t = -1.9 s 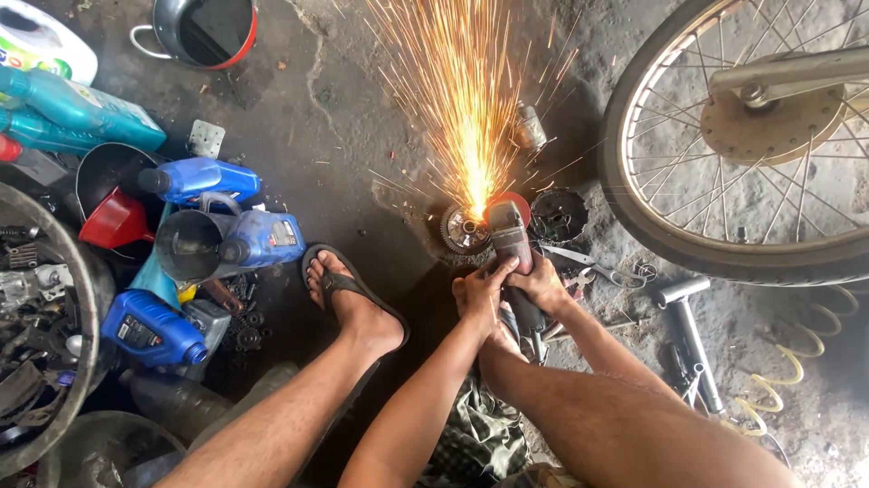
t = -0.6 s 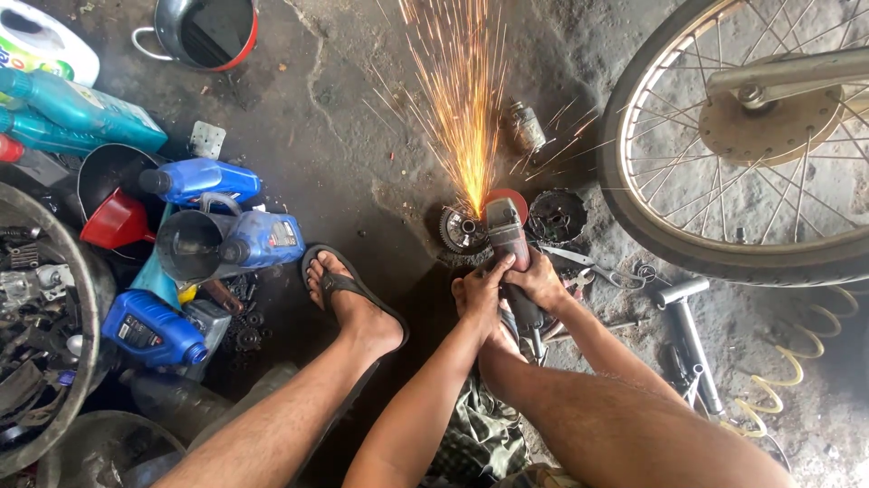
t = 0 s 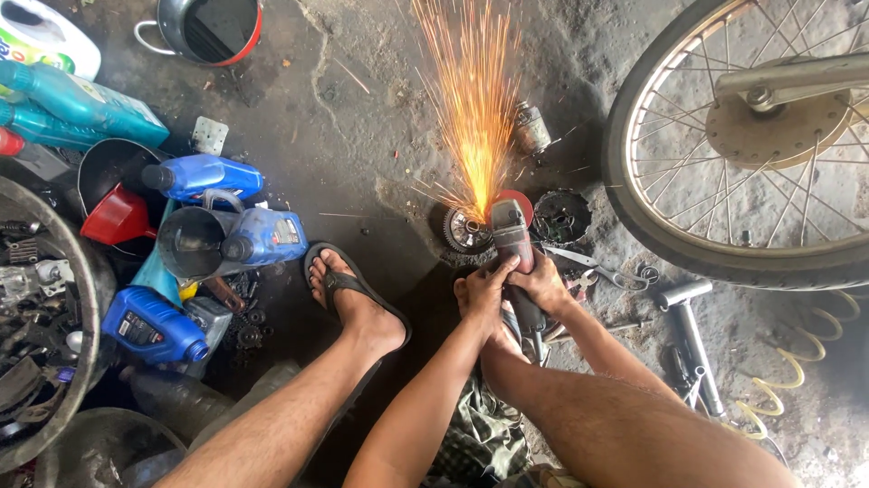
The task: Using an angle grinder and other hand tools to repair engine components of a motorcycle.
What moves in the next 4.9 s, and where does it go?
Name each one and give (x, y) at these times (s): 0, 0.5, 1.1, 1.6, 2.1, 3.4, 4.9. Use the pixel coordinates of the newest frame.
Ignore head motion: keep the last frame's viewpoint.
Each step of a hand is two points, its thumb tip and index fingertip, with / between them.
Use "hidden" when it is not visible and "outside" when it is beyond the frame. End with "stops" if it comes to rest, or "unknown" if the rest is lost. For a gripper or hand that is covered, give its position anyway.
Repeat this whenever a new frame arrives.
angle grinder with red disc: (513, 249) (511, 248) (512, 249) (512, 246) (509, 245) (570, 225) (812, 423)
left hand: (513, 261)/(514, 258) (511, 259)/(509, 253) (512, 260)/(510, 252) (507, 258)/(510, 258) (509, 256)/(511, 253) (558, 323)/(540, 283) unknown
right hand: (507, 276)/(514, 254) (507, 276)/(511, 254) (508, 276)/(513, 254) (504, 272)/(510, 249) (504, 273)/(510, 250) (548, 261)/(574, 227) (782, 405)/(805, 433)

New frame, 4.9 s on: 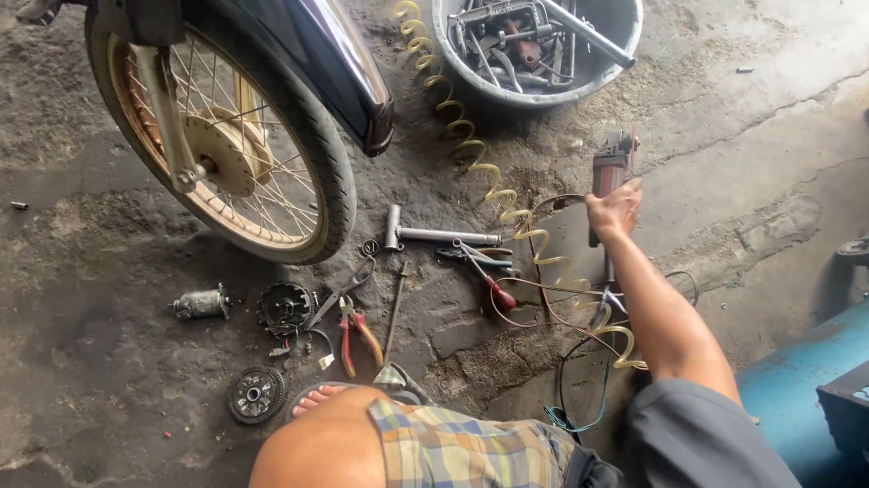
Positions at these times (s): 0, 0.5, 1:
angle grinder with red disc: (610, 183) (635, 179) (654, 210)
right hand: (588, 194)/(627, 184) (630, 200)/(646, 192) (590, 226)/(615, 200)

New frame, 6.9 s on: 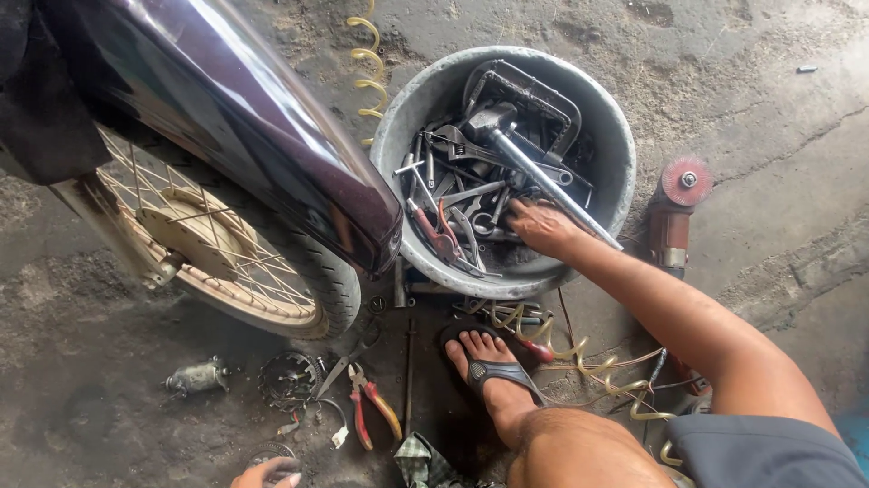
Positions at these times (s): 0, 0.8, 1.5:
right hand: (525, 230)/(516, 225) (547, 219)/(529, 211) (562, 174)/(555, 141)

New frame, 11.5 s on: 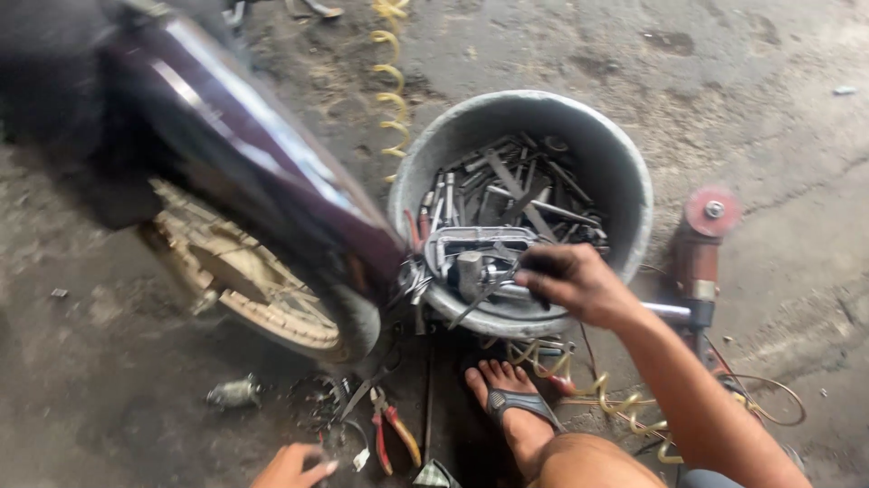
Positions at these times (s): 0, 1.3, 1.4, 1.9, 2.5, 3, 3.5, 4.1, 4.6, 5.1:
hammer with chrome handle: (577, 294) (577, 294) (577, 294) (577, 294) (577, 294) (577, 294) (510, 326) (448, 415) outside outside
left hand: (333, 463)/(326, 454) outside outside outside outside outside outside outside outside outside

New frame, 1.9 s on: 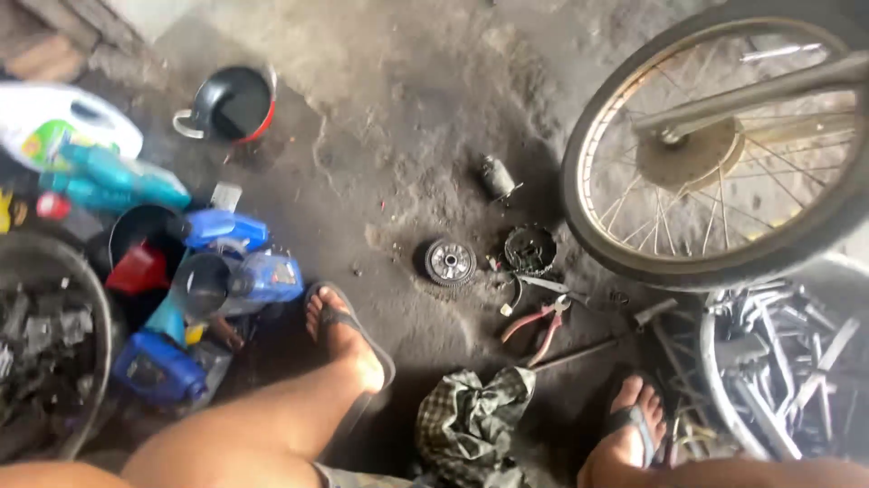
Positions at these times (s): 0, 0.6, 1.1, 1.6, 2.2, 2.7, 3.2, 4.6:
hammer with chrome handle: (760, 397) (760, 397) (760, 397) (655, 303) (604, 286) (498, 188) (443, 194) (466, 190)
small metal punch: hidden hidden (380, 209) (421, 230) (420, 232) (415, 236) (416, 239) (400, 219)
left hand: (305, 174)/(311, 184) (364, 119)/(361, 135) (377, 213)/(372, 210) (417, 234)/(414, 234) (416, 233)/(414, 234) (414, 234)/(413, 235) (410, 241)/(412, 238) (392, 225)/(390, 222)

